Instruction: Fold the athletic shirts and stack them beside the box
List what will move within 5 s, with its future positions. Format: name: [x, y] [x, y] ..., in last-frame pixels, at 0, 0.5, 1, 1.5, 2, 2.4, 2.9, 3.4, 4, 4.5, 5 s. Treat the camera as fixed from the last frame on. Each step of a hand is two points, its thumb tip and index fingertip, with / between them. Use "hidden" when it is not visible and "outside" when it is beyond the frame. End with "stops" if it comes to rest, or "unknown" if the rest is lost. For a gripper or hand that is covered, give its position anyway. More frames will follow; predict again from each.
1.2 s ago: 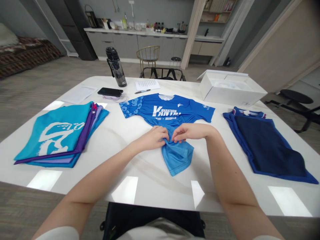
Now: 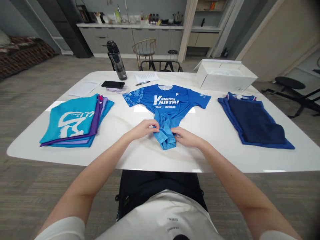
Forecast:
blue Yantai Marathon T-shirt: [166, 112] [164, 116] [165, 119] [165, 124] [167, 127] [167, 124] [168, 123] [167, 127] stops
left hand: [159, 130]/[158, 131] [142, 140]/[141, 142] [147, 154]/[152, 149] [139, 165]/[144, 162] [156, 155]/[158, 147] [160, 148]/[159, 135] [158, 127]/[156, 118] [162, 103]/[161, 98] [149, 94]/[145, 91] [161, 92]/[158, 89] [162, 92]/[158, 89]
right hand: [174, 138]/[168, 137] [185, 146]/[185, 143] [181, 149]/[182, 149] [192, 159]/[193, 158] [189, 156]/[190, 156] [186, 148]/[187, 136] [181, 127]/[183, 118] [173, 102]/[176, 98] [183, 94]/[187, 91] [168, 92]/[173, 89] [169, 91]/[173, 89]

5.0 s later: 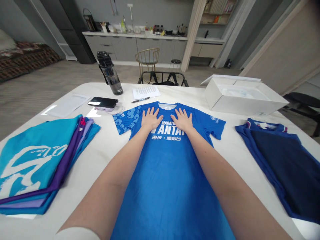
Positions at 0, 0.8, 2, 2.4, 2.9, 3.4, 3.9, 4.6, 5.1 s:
blue Yantai Marathon T-shirt: [167, 161] [169, 162] [177, 160] [181, 159] [166, 158] [163, 161] [161, 161] [160, 158] [159, 158]
left hand: [163, 116]/[158, 109] [163, 116]/[158, 109] [185, 108]/[186, 106] [185, 104]/[186, 104] [174, 104]/[176, 102] [167, 106]/[168, 104] [162, 126]/[155, 127] [158, 126]/[157, 129] [146, 111]/[148, 112]
right hand: [172, 115]/[177, 110] [210, 119]/[209, 115] [219, 122]/[220, 124] [207, 111]/[212, 114] [166, 135]/[161, 133] [167, 138]/[163, 138] [184, 122]/[182, 120] [174, 106]/[173, 104] [178, 105]/[177, 104]

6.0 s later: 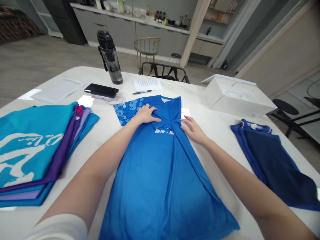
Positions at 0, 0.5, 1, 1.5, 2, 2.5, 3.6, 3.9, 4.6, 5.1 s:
blue Yantai Marathon T-shirt: [159, 157] [158, 160] [160, 162] [160, 159] [163, 163] [161, 170] [166, 196] [169, 201] [166, 201] [164, 195]
left hand: [161, 121]/[156, 109] [161, 120]/[156, 109] [180, 151]/[182, 141] [192, 182]/[195, 167] [192, 183]/[195, 168] [198, 198]/[202, 185] outside outside outside outside
right hand: [182, 127]/[179, 120] [181, 134]/[179, 127] [181, 134]/[180, 126] [184, 132]/[186, 127] [199, 182]/[194, 171] [221, 216]/[216, 203] [222, 238]/[224, 235] outside outside outside

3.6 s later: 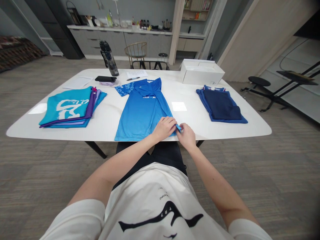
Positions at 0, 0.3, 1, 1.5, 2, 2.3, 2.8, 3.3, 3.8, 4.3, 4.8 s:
left hand: [175, 126]/[176, 125] [169, 129]/[171, 129] [156, 133]/[158, 135] [160, 136]/[159, 135] [158, 129]/[158, 129] [156, 123]/[156, 120] [155, 115]/[155, 112] [146, 89]/[146, 87] [147, 89]/[144, 87] [144, 85]/[143, 84] [144, 77]/[144, 77]
right hand: [178, 130]/[179, 128] [181, 133]/[176, 130] [175, 136]/[169, 135] [170, 136]/[171, 138] [168, 131]/[172, 133] [164, 118]/[165, 118] [162, 110]/[162, 111] [162, 91]/[161, 91] [160, 82]/[160, 80] [160, 81]/[160, 81] [161, 79]/[161, 79]

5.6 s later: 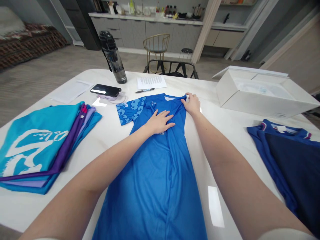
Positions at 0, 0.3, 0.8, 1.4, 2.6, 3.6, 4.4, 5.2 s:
blue Yantai Marathon T-shirt: [157, 156] [158, 155] [163, 154] [160, 151] [159, 150] [164, 152] [165, 157] [164, 153]
left hand: [174, 123]/[174, 116] [175, 123]/[176, 115] [187, 121]/[185, 114] [131, 105]/[131, 103] [122, 98]/[124, 98] [178, 124]/[176, 114] [176, 125]/[175, 116] [181, 113]/[177, 114]
right hand: [182, 99]/[186, 94] [184, 98]/[186, 100] [188, 95]/[188, 98] [181, 98]/[188, 93] [150, 99]/[150, 99] [178, 101]/[178, 105] [174, 108]/[175, 108] [178, 105]/[179, 105]

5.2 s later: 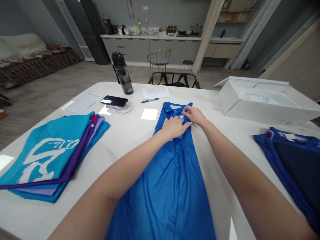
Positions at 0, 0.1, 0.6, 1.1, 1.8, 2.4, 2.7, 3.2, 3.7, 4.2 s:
blue Yantai Marathon T-shirt: [169, 161] [167, 161] [169, 156] [169, 159] [171, 171] [170, 180] [170, 184] [175, 187] [179, 195] [177, 187]
left hand: [185, 121]/[181, 122] [174, 116]/[175, 113] [167, 101]/[168, 103] [173, 116]/[174, 111] [160, 148]/[160, 144] [156, 174]/[152, 171] [148, 192]/[148, 184] [150, 234]/[151, 221] outside outside/[167, 237]
right hand: [182, 113]/[183, 113] [182, 115]/[185, 115] [187, 115]/[191, 116] [186, 116]/[188, 112] [179, 143]/[179, 141] [169, 160]/[164, 152] [162, 169]/[159, 167] [167, 194]/[163, 190] [177, 216]/[172, 212] [170, 233]/[171, 211]

